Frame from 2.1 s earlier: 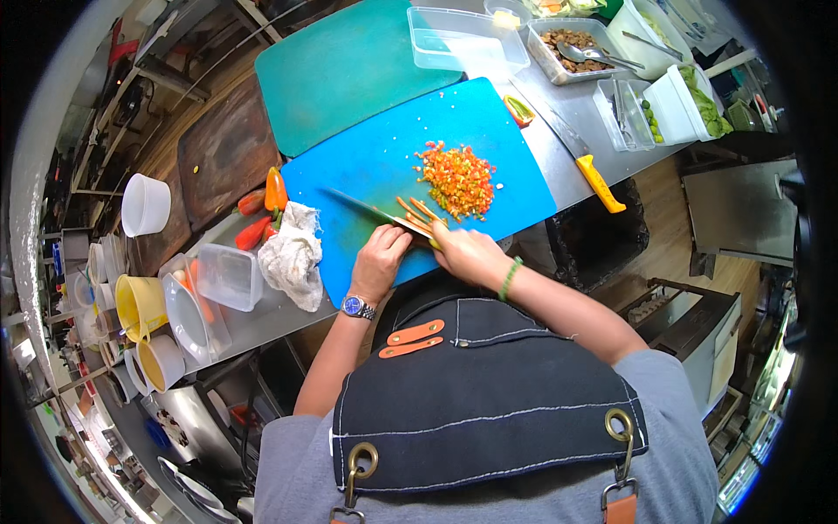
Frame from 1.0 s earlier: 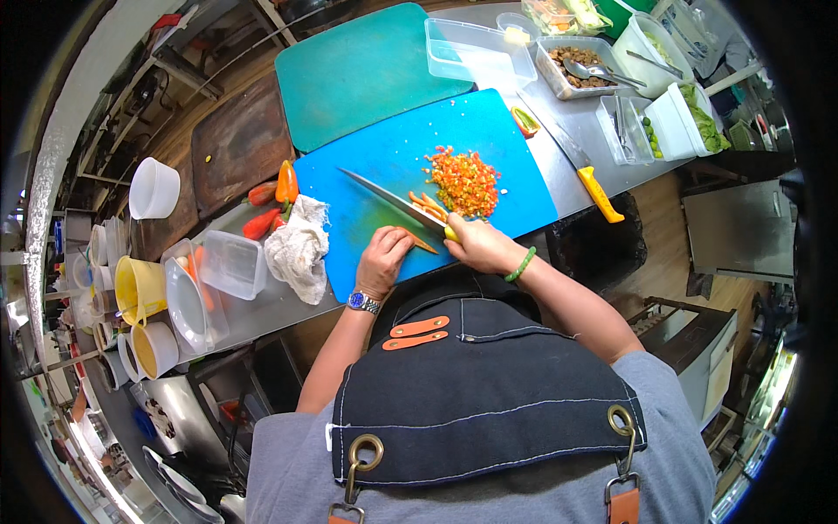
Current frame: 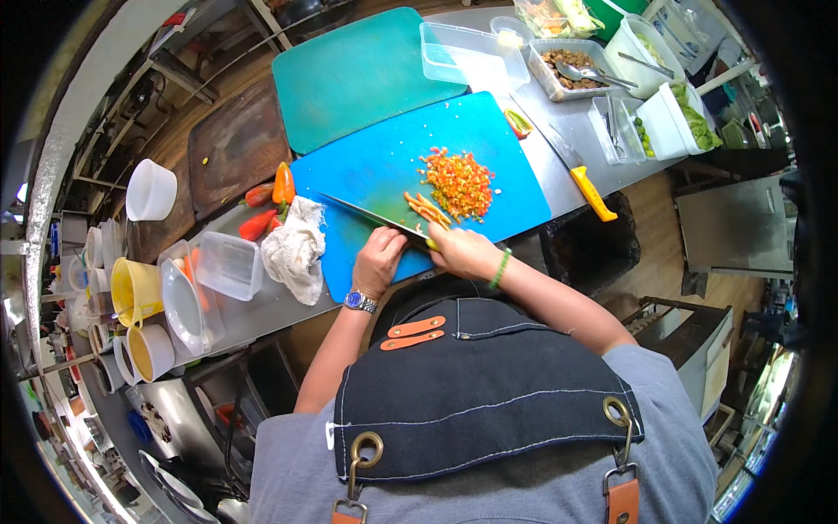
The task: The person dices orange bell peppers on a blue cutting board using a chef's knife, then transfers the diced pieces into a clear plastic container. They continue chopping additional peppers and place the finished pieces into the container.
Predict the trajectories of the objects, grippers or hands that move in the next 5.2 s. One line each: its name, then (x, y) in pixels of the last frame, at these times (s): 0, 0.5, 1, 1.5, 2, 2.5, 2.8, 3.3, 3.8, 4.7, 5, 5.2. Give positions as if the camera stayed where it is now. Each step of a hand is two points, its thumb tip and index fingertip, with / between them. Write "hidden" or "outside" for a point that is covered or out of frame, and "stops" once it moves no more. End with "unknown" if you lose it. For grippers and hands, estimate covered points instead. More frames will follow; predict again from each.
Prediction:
yellow-handled chef's knife: (386, 220) (394, 213) (397, 226) (386, 209) (408, 232) (395, 244) (424, 204) (478, 157) (453, 172) (417, 181) (447, 187) (454, 182)
orange bell pepper strips: (410, 241) (415, 242) (416, 241) (415, 243) (422, 204) (435, 208) (416, 234) (432, 213) (422, 226) stops
left hand: (402, 246)/(403, 238) (406, 245)/(404, 237) (405, 245)/(405, 237) (408, 242)/(406, 235) (402, 221)/(399, 210) (421, 210)/(418, 204) (417, 190)/(420, 174) (416, 205)/(424, 196) (405, 229)/(407, 214) (471, 198)/(471, 177) (450, 191)/(452, 177) (415, 241)/(425, 218)
right hand: (434, 251)/(440, 238) (438, 243)/(446, 230) (440, 262)/(449, 249) (434, 239)/(439, 222) (449, 257)/(447, 234) (447, 262)/(452, 243) (465, 244)/(479, 218) (508, 212)/(529, 186) (487, 228)/(507, 201) (471, 236)/(485, 209) (473, 234)/(490, 208) (476, 226)/(484, 208)

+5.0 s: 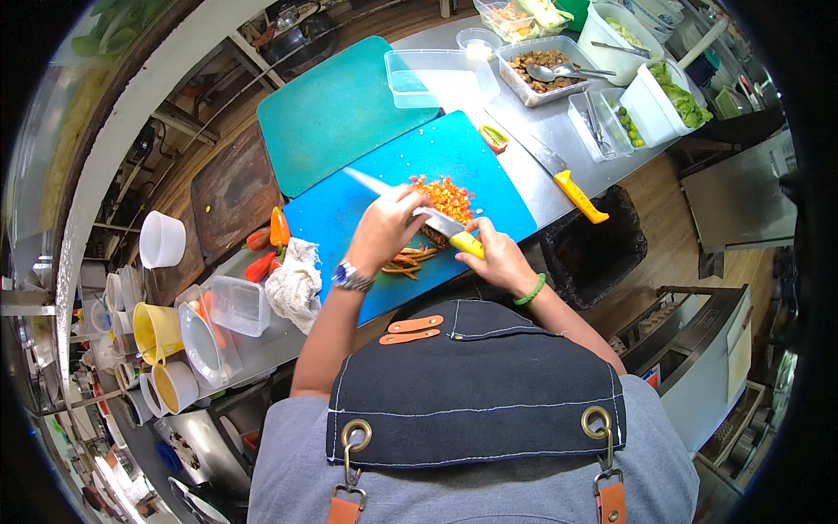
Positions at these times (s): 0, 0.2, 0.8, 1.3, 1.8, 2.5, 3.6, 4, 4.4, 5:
yellow-handled chef's knife: (427, 214) (434, 207) (406, 235) (417, 230) (420, 218) (410, 226) (405, 232) (387, 224) stops
orange bell pepper strips: (407, 259) (410, 260) (385, 262) (398, 249) (401, 242) (397, 249) (400, 254) (404, 243) stops
left hand: (427, 219)/(427, 205) (404, 269)/(409, 247) (387, 278)/(373, 249) (411, 258)/(396, 234) (413, 243)/(396, 230) (400, 262)/(391, 247) (396, 252)/(389, 248) (408, 256)/(398, 254) stops
right hand: (459, 256)/(472, 228) (459, 248)/(467, 228) (438, 267)/(444, 253) (448, 263)/(454, 246) (451, 253)/(456, 238) (446, 255)/(452, 242) (444, 260)/(448, 245) (432, 250)/(435, 233) (427, 254)/(434, 240) (425, 253)/(431, 238)

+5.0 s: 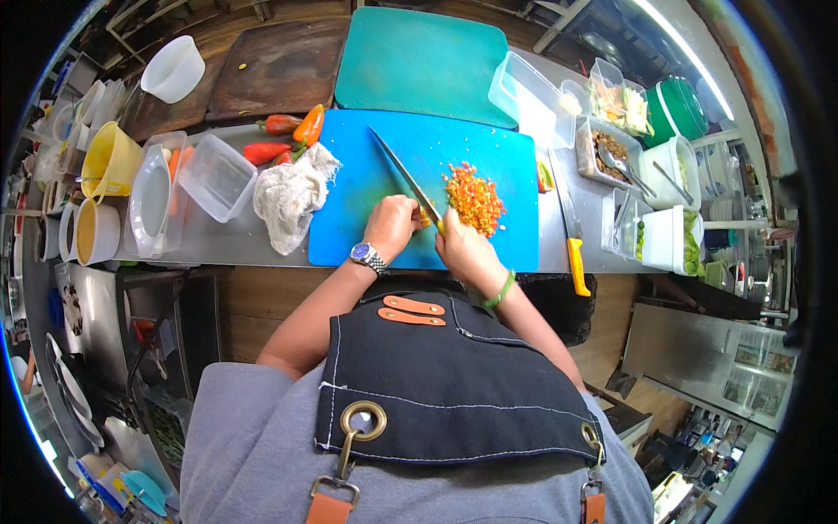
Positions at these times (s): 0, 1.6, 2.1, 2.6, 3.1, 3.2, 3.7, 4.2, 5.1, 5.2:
yellow-handled chef's knife: (412, 186) (406, 193) (406, 183) (400, 188) (397, 194) (398, 190) (433, 191) (425, 193) (410, 188) (412, 181)
right hand: (437, 235)/(450, 225) (428, 246)/(441, 236) (426, 231)/(440, 222) (422, 235)/(435, 227) (421, 246)/(433, 237) (420, 242)/(433, 232) (447, 243)/(460, 235) (448, 243)/(461, 234) (430, 238)/(443, 229) (434, 226)/(447, 217)

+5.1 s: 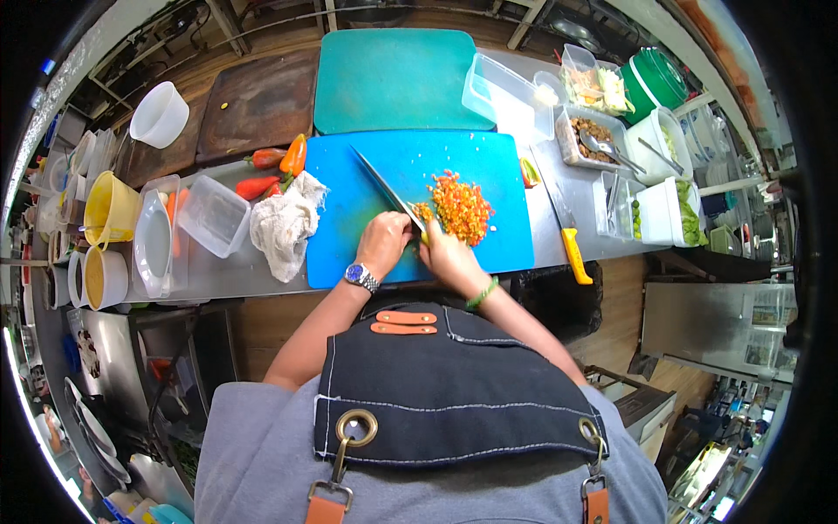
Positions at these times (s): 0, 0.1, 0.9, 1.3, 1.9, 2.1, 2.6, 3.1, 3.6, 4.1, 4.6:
right hand: (423, 244)/(434, 234) (424, 232)/(435, 222) (418, 237)/(430, 227) (417, 234)/(427, 226) (425, 245)/(436, 234) (425, 259)/(435, 249) (423, 259)/(434, 249) (422, 259)/(434, 247) (417, 238)/(428, 227) (408, 234)/(418, 224) (418, 264)/(428, 252)

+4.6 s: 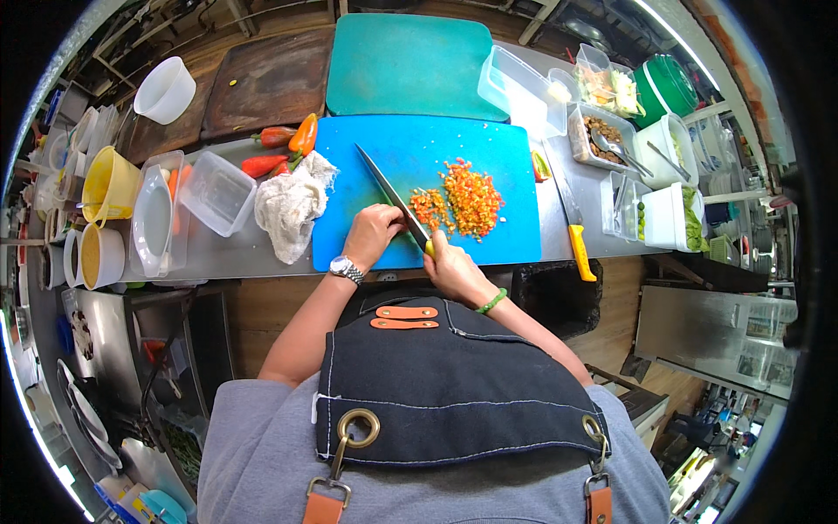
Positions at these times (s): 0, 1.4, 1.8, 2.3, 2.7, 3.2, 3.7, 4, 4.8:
yellow-handled chef's knife: (399, 204) (409, 203) (423, 201) (412, 205) (396, 218) (427, 253) (457, 212) (433, 216) (412, 203)
orange bell pepper strips: (405, 223) (428, 203) (439, 202) hidden hidden hidden hidden hidden hidden
green and red bell pepper piece: (540, 166) (540, 166) (540, 166) (540, 166) (540, 166) (539, 154) (440, 233) (445, 238) (434, 233)
left hand: (404, 227)/(400, 221) (406, 212)/(408, 206) (416, 205)/(414, 179) (436, 233)/(442, 204) (500, 204)/(498, 194) (540, 159)/(534, 155) (421, 241)/(431, 231) (430, 245)/(439, 237) (419, 240)/(428, 232)
right hand: (424, 256)/(435, 245) (432, 250)/(442, 238) (452, 253)/(464, 237) (452, 263)/(465, 243) (446, 275)/(461, 251) (451, 276)/(455, 254) (484, 259)/(488, 239) (476, 253)/(480, 237) (452, 238)/(458, 225)

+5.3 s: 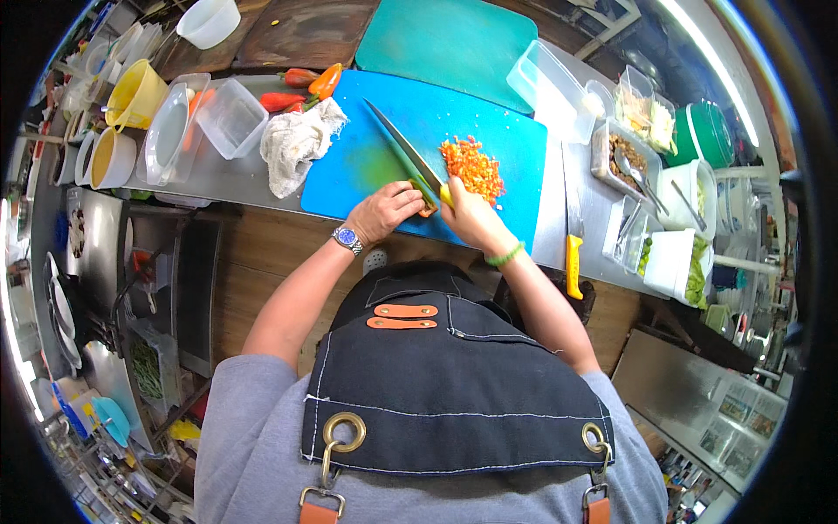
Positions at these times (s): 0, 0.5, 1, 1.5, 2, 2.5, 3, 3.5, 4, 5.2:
yellow-handled chef's knife: (412, 157) (402, 165) (416, 170) (414, 189) (411, 181) (410, 178) (474, 260) (448, 240) (450, 237) (398, 173)
right hand: (441, 201)/(452, 191) (433, 215)/(444, 201) (444, 216)/(454, 207) (447, 244)/(458, 231) (442, 230)/(452, 217) (441, 231)/(452, 218) (507, 319)/(513, 302) (477, 293)/(488, 281) (478, 296)/(485, 280) (421, 221)/(431, 210)

